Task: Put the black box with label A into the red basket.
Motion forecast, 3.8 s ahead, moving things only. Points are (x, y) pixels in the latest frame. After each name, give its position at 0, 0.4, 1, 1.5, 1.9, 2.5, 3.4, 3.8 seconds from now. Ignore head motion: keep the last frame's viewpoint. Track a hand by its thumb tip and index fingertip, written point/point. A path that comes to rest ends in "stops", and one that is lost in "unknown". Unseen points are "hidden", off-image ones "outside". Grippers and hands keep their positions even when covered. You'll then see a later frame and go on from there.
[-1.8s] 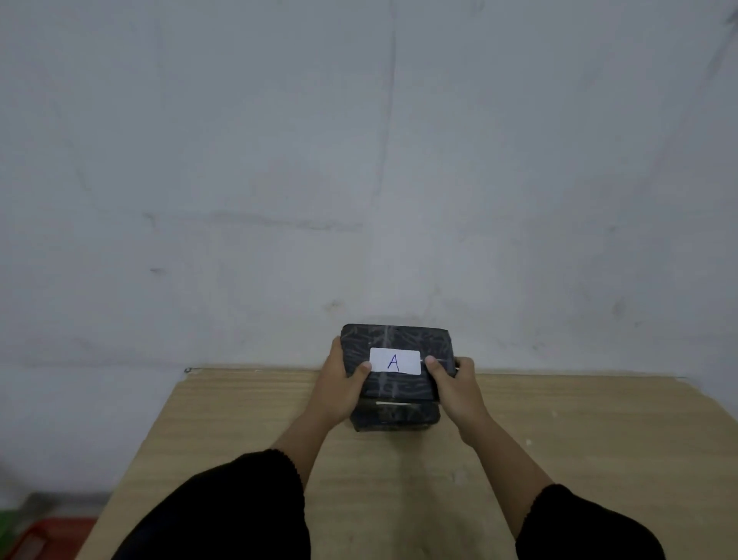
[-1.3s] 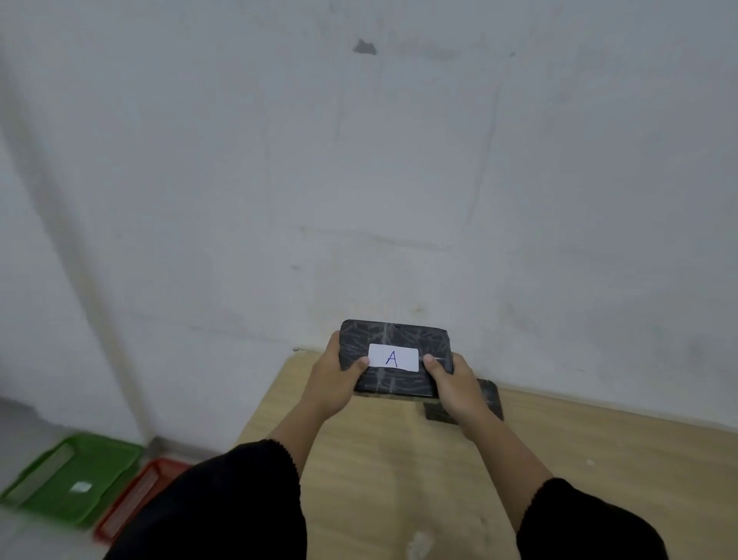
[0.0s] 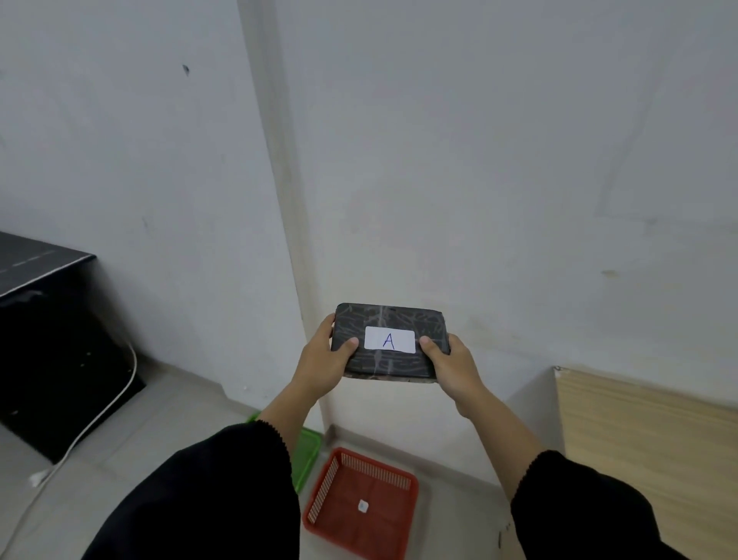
black box with label A: (390, 342) (356, 326) (353, 362) (358, 437) (360, 472) (364, 485) (348, 480) (333, 463)
left hand: (354, 335)/(349, 310) (327, 319)/(327, 297) (328, 355)/(333, 339) (339, 428)/(344, 415) (340, 462)/(343, 448) (335, 468)/(334, 451) (336, 470)/(334, 452) (330, 442)/(329, 434)
right hand: (423, 336)/(427, 334) (386, 323)/(395, 325) (376, 364)/(386, 368) (373, 439)/(378, 440) (374, 475)/(378, 475) (376, 488)/(380, 489) (367, 484)/(376, 485) (371, 453)/(382, 462)

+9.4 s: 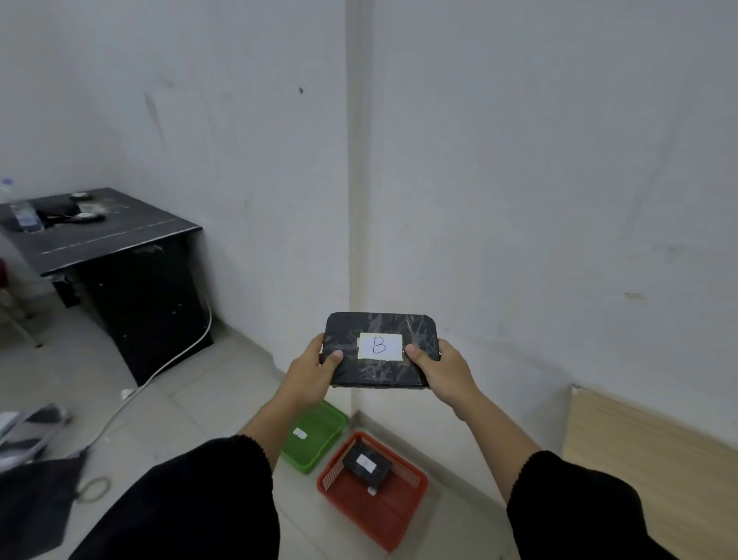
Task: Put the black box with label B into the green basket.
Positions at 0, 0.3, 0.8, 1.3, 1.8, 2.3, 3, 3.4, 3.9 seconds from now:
black box with label B: (381, 349) (334, 303) (278, 284) (270, 284) (278, 291) (286, 328) (301, 405) (309, 419) (297, 410)
left hand: (339, 349)/(336, 333) (297, 300)/(298, 291) (247, 276)/(254, 271) (247, 274)/(254, 271) (258, 281)/(266, 279) (269, 318)/(278, 316) (287, 395)/(292, 389) stops
right hand: (408, 343)/(414, 346) (355, 299)/(362, 304) (290, 282)/(303, 290) (279, 283)/(289, 291) (285, 289)/(295, 297) (292, 328)/(299, 335) (305, 408)/(311, 411) (312, 419)/(319, 424) (304, 414)/(310, 419)

